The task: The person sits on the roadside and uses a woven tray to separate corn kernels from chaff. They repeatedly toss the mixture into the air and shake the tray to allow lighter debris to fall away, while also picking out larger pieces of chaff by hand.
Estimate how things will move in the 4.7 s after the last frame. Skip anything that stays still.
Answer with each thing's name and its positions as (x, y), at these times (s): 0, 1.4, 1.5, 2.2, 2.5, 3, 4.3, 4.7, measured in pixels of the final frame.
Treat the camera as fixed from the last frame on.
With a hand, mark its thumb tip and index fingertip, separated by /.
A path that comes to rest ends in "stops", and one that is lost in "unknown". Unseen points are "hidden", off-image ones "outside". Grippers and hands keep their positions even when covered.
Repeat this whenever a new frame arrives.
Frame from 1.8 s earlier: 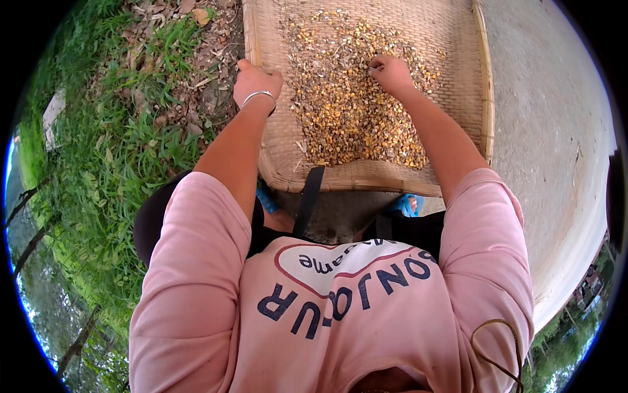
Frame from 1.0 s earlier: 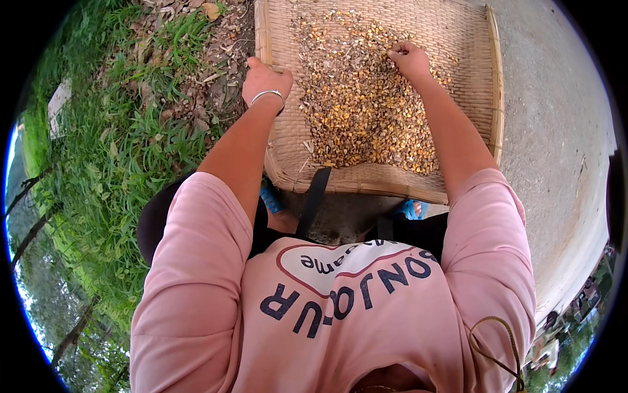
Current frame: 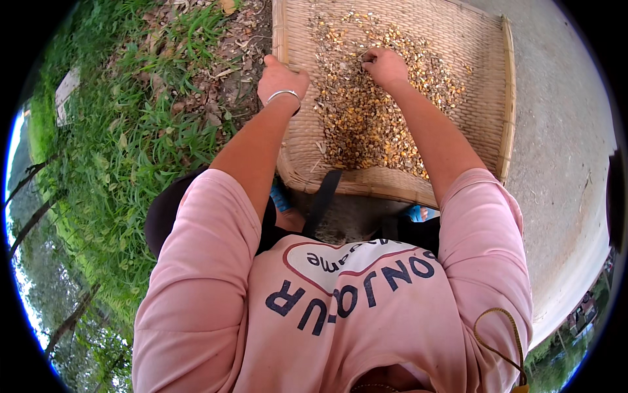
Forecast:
woven bamboo tray: (394, 90) (392, 92) (391, 92) (395, 108) (396, 106) (392, 98) (389, 95) (388, 94)
left hand: (305, 73)/(274, 67) (302, 73)/(274, 67) (303, 73)/(275, 67) (296, 66)/(261, 51) (295, 67)/(262, 53) (295, 67)/(273, 58) (305, 72)/(275, 64) (305, 71)/(277, 58)
right hand: (364, 66)/(367, 60) (342, 71)/(340, 67) (345, 70)/(343, 66) (407, 157)/(407, 151) (410, 164)/(409, 156) (337, 111)/(335, 104) (321, 101)/(318, 92) (279, 46)/(288, 9)

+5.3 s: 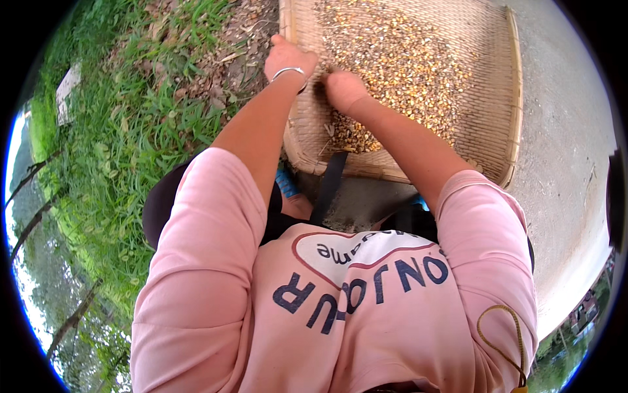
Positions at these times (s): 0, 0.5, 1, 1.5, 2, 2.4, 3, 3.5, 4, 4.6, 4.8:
woven bamboo tray: (402, 77) (403, 75) (403, 75) (403, 79) (403, 81) (402, 71) (405, 64) (400, 29) (399, 41) (416, 29) (417, 15)
pile of corn kernels and chaff: (392, 81) (392, 81) (392, 81) (392, 81) (392, 81) (392, 81) (392, 81) (389, 43) (387, 42) outside (416, 20)
left hand: (310, 54)/(281, 45) (312, 54)/(284, 46) (315, 53)/(282, 46) (314, 53)/(280, 44) (308, 50)/(274, 35) (307, 53)/(277, 38) (306, 53)/(285, 46) (257, 9)/(232, 14) (248, 12)/(232, 23) outside/(239, 12) outside/(238, 16)
right hand: (333, 83)/(331, 84) (365, 62)/(358, 57) (355, 64)/(355, 56) (388, 98)/(379, 92) (355, 124)/(349, 120) (354, 126)/(347, 119) (520, 73)/(537, 65) (527, 71)/(521, 79) (531, 62)/(523, 69) (555, 68)/(548, 74) (550, 78)/(541, 83)

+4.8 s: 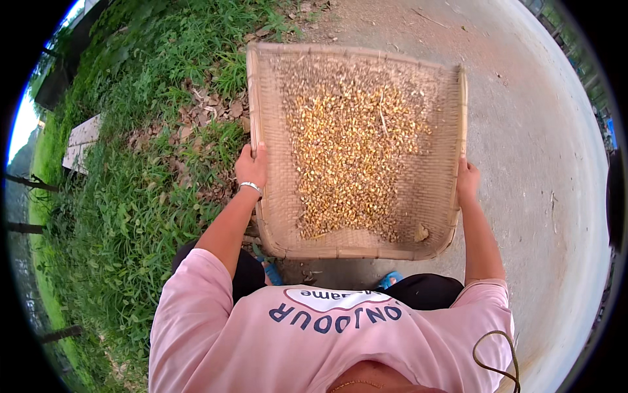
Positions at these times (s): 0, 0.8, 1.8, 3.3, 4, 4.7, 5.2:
woven bamboo tray: (357, 152) (371, 108) (360, 167) (363, 81) (366, 87) (371, 93) (364, 146)
pile of corn kernels and chaff: (352, 157) (368, 111) (355, 194) (357, 99) (363, 76) (372, 73) (357, 138)
left hand: (262, 143)/(255, 153) (253, 105)/(249, 114) (264, 149)/(256, 156) (235, 81)/(233, 91) (239, 81)/(236, 93) (243, 90)/(246, 100) (266, 125)/(261, 135)
right hand: (461, 155)/(459, 163) (493, 139)/(485, 145) (460, 166)/(458, 173) (507, 116)/(495, 122) (488, 129)/(478, 134) (502, 128)/(492, 134) (473, 160)/(470, 170)

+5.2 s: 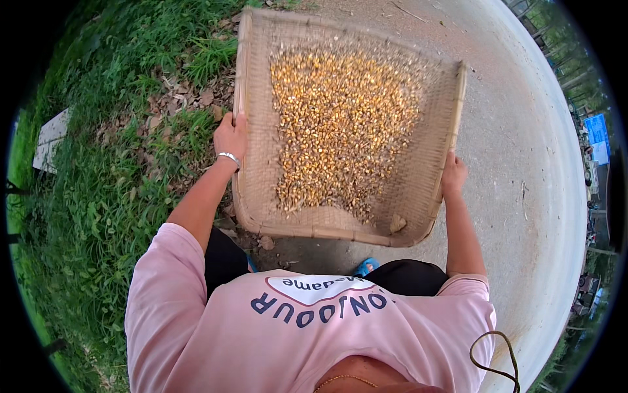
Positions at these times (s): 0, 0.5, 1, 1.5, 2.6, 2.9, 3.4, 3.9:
woven bamboo tray: (343, 134) (336, 148) (354, 95) (358, 95) (350, 130) (346, 142) (367, 83) (329, 166)
pile of corn kernels and chaff: (339, 126) (331, 150) (363, 80) (356, 102) (333, 172) (330, 153) (349, 94) (324, 169)
left hand: (243, 110)/(237, 121) (244, 116)/(236, 126) (241, 93)/(234, 100) (236, 78)/(233, 89) (247, 106)/(239, 117) (245, 117)/(237, 127) (221, 63)/(218, 75) (237, 127)/(228, 134)
right hand: (451, 151)/(447, 160) (434, 156)/(432, 167) (463, 129)/(457, 138) (476, 129)/(468, 134) (453, 149)/(449, 158) (445, 149)/(446, 158) (498, 132)/(485, 138) (428, 158)/(426, 170)

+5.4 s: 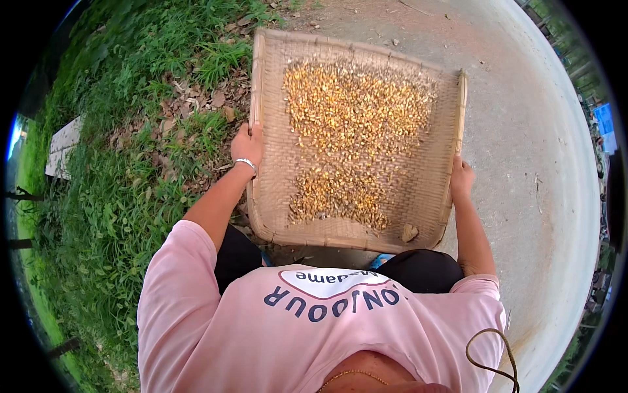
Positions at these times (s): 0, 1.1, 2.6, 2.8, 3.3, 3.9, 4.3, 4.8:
woven bamboo tray: (355, 143) (365, 144) (351, 185) (351, 184) (351, 178) (352, 174) stops
pile of corn kernels and chaff: (351, 135) (353, 146) (341, 202) stops
left hand: (258, 120)/(252, 132) (270, 120)/(263, 126) (289, 146)/(270, 142) (288, 148)/(269, 144) (288, 148)/(267, 143) (288, 149)/(269, 146) stops
right hand: (458, 152)/(455, 163) (465, 152)/(462, 161) (421, 146)/(423, 137) (414, 144)/(417, 135) (405, 134)/(409, 130) (378, 119)/(383, 119) (347, 116)/(355, 111) (354, 112)/(357, 113)

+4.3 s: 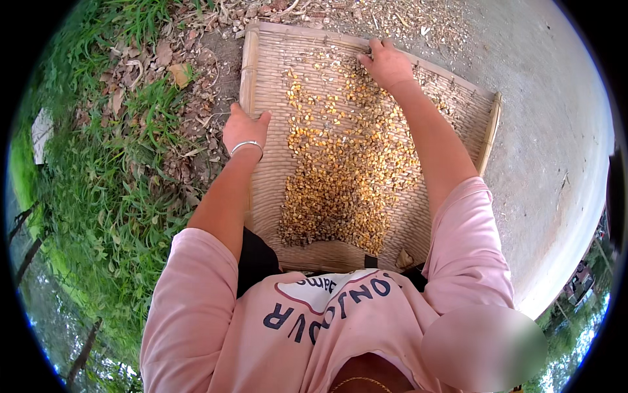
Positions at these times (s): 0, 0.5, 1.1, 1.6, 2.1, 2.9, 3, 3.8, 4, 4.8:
right hand: (361, 54)/(375, 45) (373, 48)/(378, 49) (392, 52)/(358, 54) (376, 62)/(359, 59) (384, 59)/(366, 55) (380, 63)/(387, 54) (368, 65)/(376, 51) (374, 61)/(371, 62) (381, 64)/(368, 65) (363, 58)/(366, 47)

